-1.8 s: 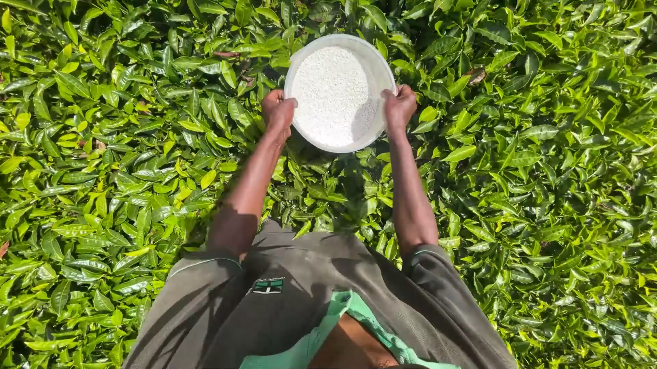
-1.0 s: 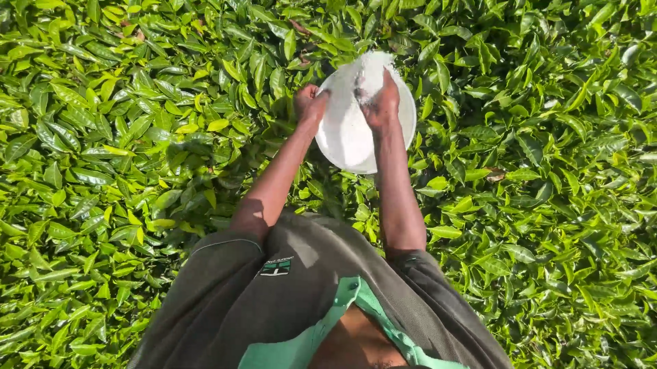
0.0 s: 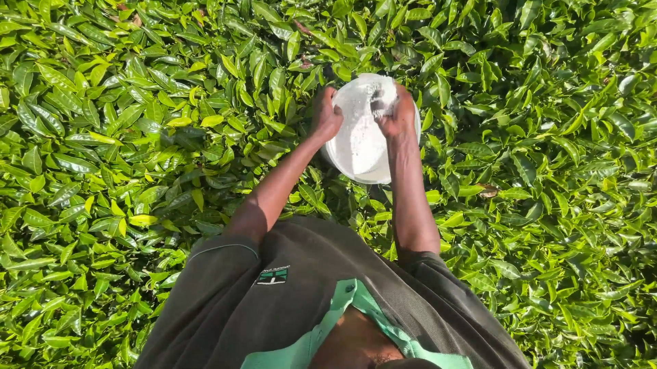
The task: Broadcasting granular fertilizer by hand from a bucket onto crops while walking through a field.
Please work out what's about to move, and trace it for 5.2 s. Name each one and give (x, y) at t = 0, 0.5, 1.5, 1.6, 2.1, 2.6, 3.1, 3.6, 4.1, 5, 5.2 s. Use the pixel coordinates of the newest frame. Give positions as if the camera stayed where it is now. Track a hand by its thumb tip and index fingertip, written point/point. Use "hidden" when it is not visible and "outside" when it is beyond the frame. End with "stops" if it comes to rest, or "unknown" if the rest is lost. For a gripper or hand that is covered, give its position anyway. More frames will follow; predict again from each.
translucent white plastic bucket of fertilizer: (370, 130) (367, 123) (373, 49) (368, 36) (335, 41) (340, 45) (339, 49) (330, 47) outside outside outside
left hand: (337, 108)/(336, 95) (332, 102)/(331, 91) (319, 39)/(321, 30) (319, 30)/(325, 13) (290, 42)/(299, 23) (301, 45)/(306, 31) (301, 47)/(299, 37) (291, 43)/(292, 40) outside outside outside
right hand: (392, 84)/(383, 84) (395, 114)/(405, 92) (415, 82)/(423, 87) (403, 66)/(410, 67) (363, 65)/(383, 41) (347, 5)/(336, 6) (355, 44)/(383, 25) (350, 71)/(358, 72) outside outside outside

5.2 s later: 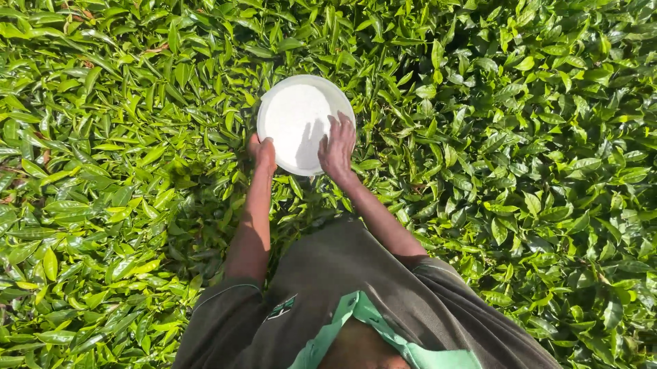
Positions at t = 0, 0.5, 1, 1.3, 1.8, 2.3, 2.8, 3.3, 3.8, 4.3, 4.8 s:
translucent white plastic bucket of fertilizer: (305, 125) (296, 128) (297, 129) (303, 127) (312, 130) (310, 134) (318, 136) (350, 101) outside outside outside
left hand: (270, 140)/(266, 131) (257, 136)/(248, 131) (263, 137)/(249, 136) (258, 135)/(262, 131) (280, 138)/(274, 141) (283, 145)/(275, 145) (281, 148)/(271, 152) (313, 116)/(313, 122) outside outside outside
right hand: (330, 136)/(329, 115) (316, 87)/(306, 93) (385, 134)/(387, 139) (461, 59)/(453, 60) (357, 103)/(349, 114) (345, 122)/(349, 122) (351, 119)/(352, 118) (383, 76)/(373, 68) outside outside outside

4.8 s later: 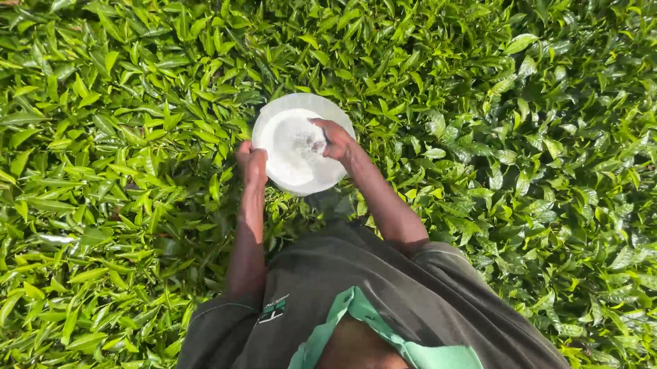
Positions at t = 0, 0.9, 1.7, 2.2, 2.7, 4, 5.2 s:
translucent white plastic bucket of fertilizer: (303, 144) (308, 154) (314, 156) (326, 148) (429, 59) (460, 56) (462, 72)
left hand: (268, 158)/(265, 144) (272, 173)/(269, 150) (275, 183)/(276, 159) (289, 161)/(291, 142) (374, 49)/(371, 41) (430, 82)/(422, 66) (447, 92)/(439, 78)
right hand: (305, 118)/(302, 127) (305, 155)/(314, 154) (360, 165)/(361, 170) (366, 152)/(372, 164) (480, 75)/(485, 78) (432, 89)/(434, 89) (487, 82)/(490, 82)

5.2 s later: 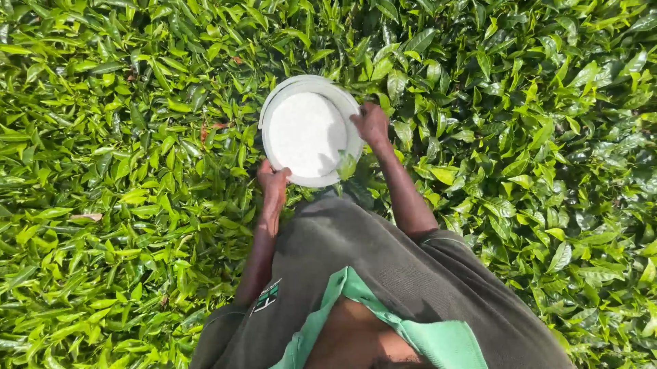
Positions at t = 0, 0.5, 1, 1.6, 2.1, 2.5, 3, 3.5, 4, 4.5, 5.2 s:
translucent white plastic bucket of fertilizer: (311, 131) (298, 138) (312, 72) outside outside outside outside outside outside outside outside
left hand: (294, 172)/(282, 156) (270, 172)/(259, 153) (281, 85)/(264, 81) outside outside outside outside outside outside outside outside
right hand: (349, 120)/(355, 115) (340, 119)/(342, 124) (357, 61)/(354, 59) outside outside outside outside outside outside outside outside

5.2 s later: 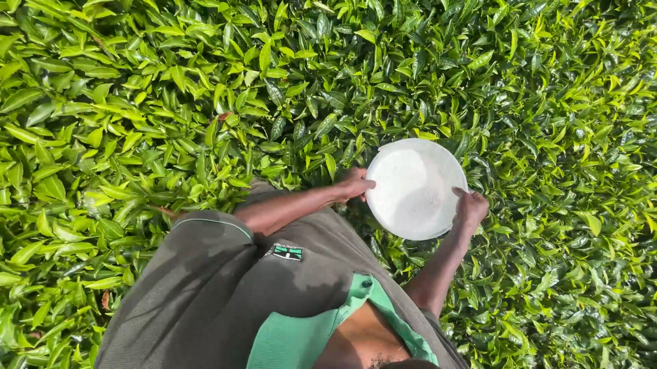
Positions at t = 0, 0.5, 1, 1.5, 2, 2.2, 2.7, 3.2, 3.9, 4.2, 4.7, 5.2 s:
translucent white plastic bucket of fertilizer: (416, 189) (344, 111) (344, 93) (365, 98) (366, 24) outside (370, 23) (367, 53) outside outside outside outside
left hand: (377, 186)/(374, 183) (310, 101)/(313, 90) (312, 74)/(305, 68) (332, 77)/(325, 70) (324, 1)/(314, 7) outside (331, 22)/(335, 11) (337, 56)/(339, 52) outside outside outside outside
right hand: (453, 184)/(466, 190) (376, 126)/(387, 128) (379, 113)/(387, 117) (397, 117)/(404, 120) (403, 32)/(415, 37) outside (403, 44)/(409, 43) (397, 80)/(403, 69) outside outside outside outside

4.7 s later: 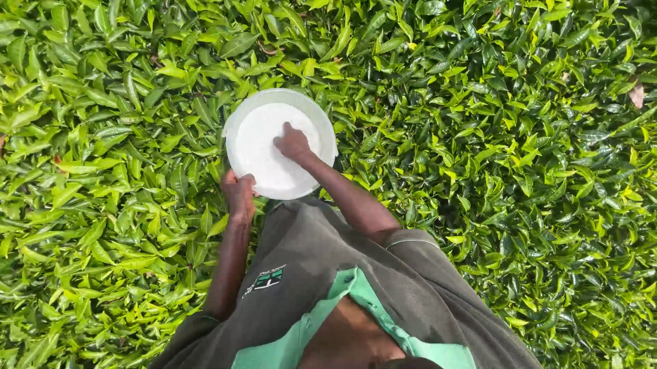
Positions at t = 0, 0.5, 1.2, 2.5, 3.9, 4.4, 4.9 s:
translucent white plastic bucket of fertilizer: (279, 144) (267, 155) (267, 155) (260, 100) outside outside outside
left hand: (256, 181)/(246, 166) (249, 195)/(233, 175) (242, 193)/(230, 176) (236, 131)/(222, 125) outside outside outside
right hand: (274, 138)/(282, 130) (353, 100)/(355, 103) (300, 134)/(305, 141) (307, 73)/(301, 73) outside outside outside

